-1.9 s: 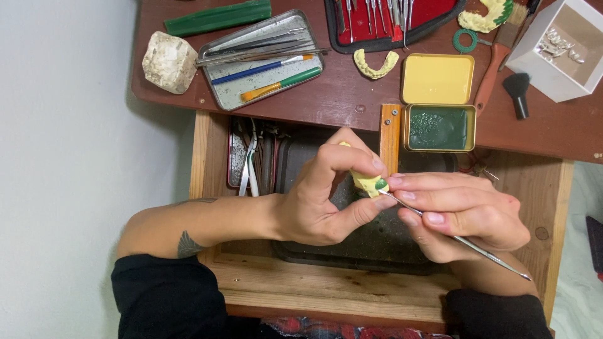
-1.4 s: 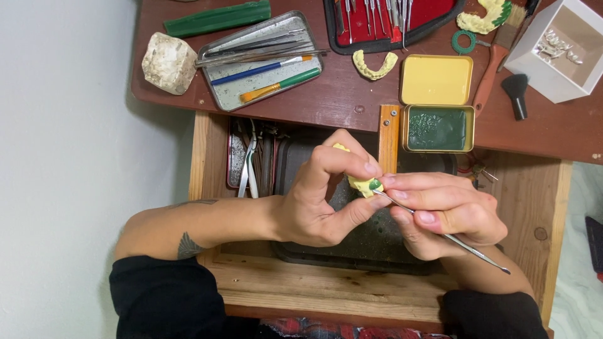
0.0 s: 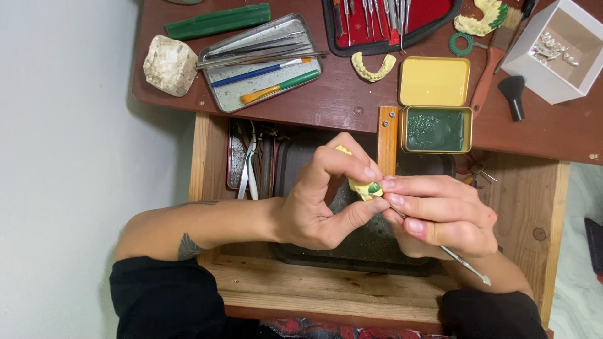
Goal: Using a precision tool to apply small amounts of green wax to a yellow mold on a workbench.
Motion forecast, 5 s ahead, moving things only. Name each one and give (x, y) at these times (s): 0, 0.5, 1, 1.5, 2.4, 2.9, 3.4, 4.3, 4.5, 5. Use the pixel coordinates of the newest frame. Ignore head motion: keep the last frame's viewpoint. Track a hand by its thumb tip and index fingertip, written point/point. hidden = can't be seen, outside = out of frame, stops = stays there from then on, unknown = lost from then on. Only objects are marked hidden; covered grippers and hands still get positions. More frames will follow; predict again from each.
yellow dental mold with green wax tooth: (363, 186) (369, 175) (371, 180) (375, 186) stops
steel wax carving tool: (435, 241) (467, 226) (464, 242) (478, 250) (468, 255) (466, 251) (475, 250) stops
left hand: (381, 201)/(367, 177) (385, 202)/(374, 159) (384, 208)/(385, 167) (388, 214)/(388, 175) (391, 208)/(386, 172) (390, 210)/(387, 174) (391, 215)/(390, 171) stops
right hand: (380, 212)/(407, 223) (426, 206)/(448, 207) (411, 222)/(440, 227) (422, 224)/(445, 230) (408, 218)/(433, 242) (406, 219)/(437, 241) (427, 226)/(453, 233) (414, 210)/(444, 235) (412, 211)/(444, 233) (410, 215)/(442, 233)

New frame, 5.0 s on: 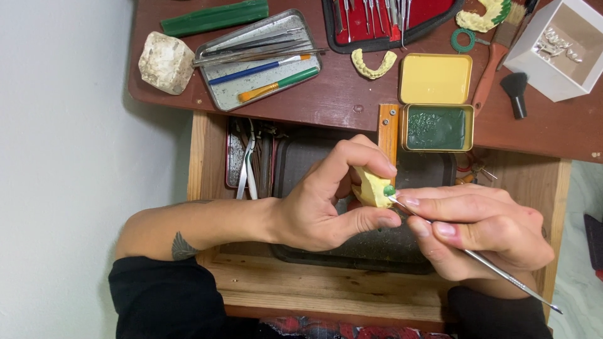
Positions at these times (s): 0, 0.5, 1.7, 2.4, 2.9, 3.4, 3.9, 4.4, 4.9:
yellow dental mold with green wax tooth: (374, 188) (375, 192) (377, 196) (380, 193) (379, 193) (380, 194) (392, 180) (389, 198) (389, 199)
steel wax carving tool: (474, 254) (467, 257) (469, 255) (491, 252) (487, 252) (486, 254) (505, 264) (480, 268) (475, 263)
left hand: (393, 221)/(389, 171) (392, 224)/(382, 175) (390, 232)/(383, 177) (391, 230)/(392, 173) (389, 228)/(393, 173) (389, 237)/(394, 174) (392, 223)/(401, 162) (370, 207)/(408, 174) (372, 203)/(408, 174)
right hand: (410, 218)/(441, 236) (412, 219)/(436, 236) (425, 232)/(454, 239) (431, 227)/(459, 231) (431, 226)/(460, 232) (433, 228)/(463, 235) (440, 237)/(474, 242) (416, 224)/(445, 236) (412, 216)/(441, 226)

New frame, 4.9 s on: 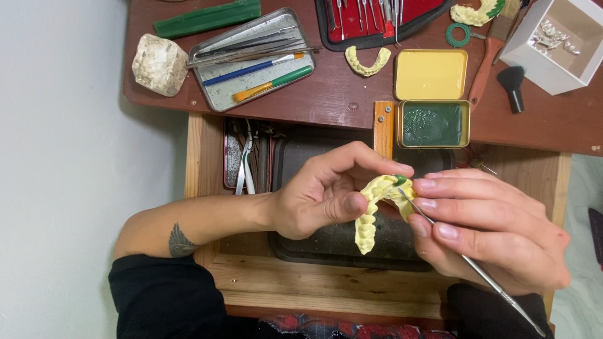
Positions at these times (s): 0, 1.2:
steel wax carving tool: (469, 261) (498, 226)
left hand: (364, 202)/(401, 173) (348, 182)/(373, 174)
right hand: (406, 214)/(434, 224) (436, 207)/(467, 204)

